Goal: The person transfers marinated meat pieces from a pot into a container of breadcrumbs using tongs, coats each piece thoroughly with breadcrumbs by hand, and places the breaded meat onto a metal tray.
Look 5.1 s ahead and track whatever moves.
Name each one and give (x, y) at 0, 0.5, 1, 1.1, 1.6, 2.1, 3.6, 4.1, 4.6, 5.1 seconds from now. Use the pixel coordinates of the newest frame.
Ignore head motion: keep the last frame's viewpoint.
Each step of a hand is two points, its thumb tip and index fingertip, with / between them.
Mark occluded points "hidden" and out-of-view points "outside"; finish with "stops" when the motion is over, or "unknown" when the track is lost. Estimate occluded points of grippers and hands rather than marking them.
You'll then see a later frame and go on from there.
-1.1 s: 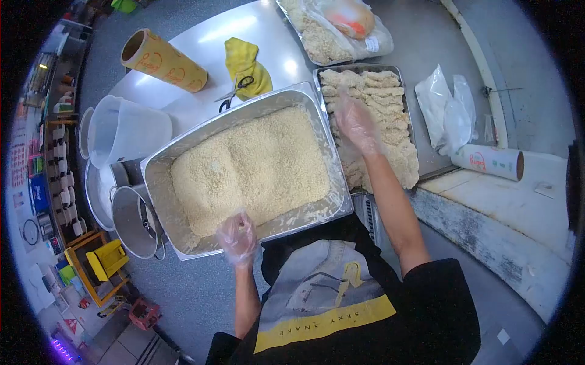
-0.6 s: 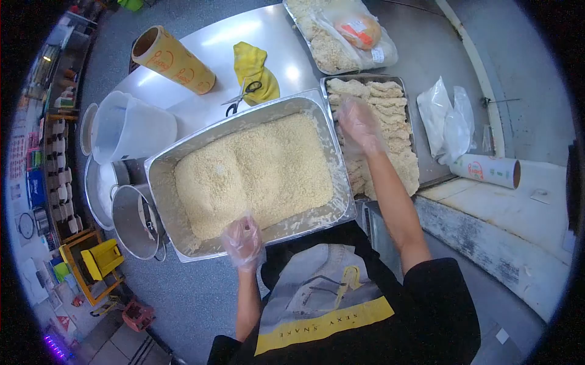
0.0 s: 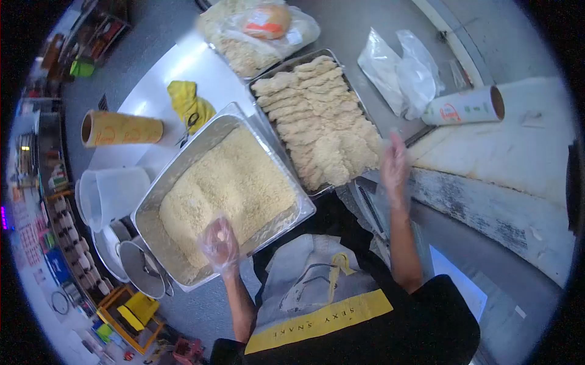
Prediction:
left hand: (223, 222)/(221, 223) (388, 141)/(394, 132) (369, 162)/(377, 153) (367, 164)/(378, 151) (365, 167)/(375, 156) (365, 167)/(373, 156) (262, 218)/(264, 199) (248, 238)/(242, 234) stops
right hand: (387, 147)/(392, 134) (377, 159)/(384, 147) (387, 173)/(391, 155) (385, 171)/(387, 152) (382, 150)/(379, 134) (377, 141)/(371, 129) (355, 109)/(348, 105) (344, 102)/(343, 102) (330, 98)/(324, 89) (313, 77)/(318, 77)

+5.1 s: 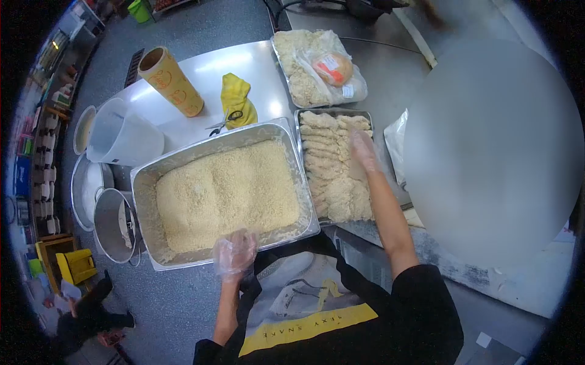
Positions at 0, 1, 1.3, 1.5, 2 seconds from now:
left hand: (251, 235)/(244, 235) (365, 270)/(356, 264) (347, 250)/(342, 249) (283, 225)/(281, 224) (247, 233)/(240, 239)
right hand: (353, 129)/(353, 131) (401, 221)/(392, 202) (384, 205)/(394, 194) (370, 211)/(377, 197) (359, 208)/(369, 196)

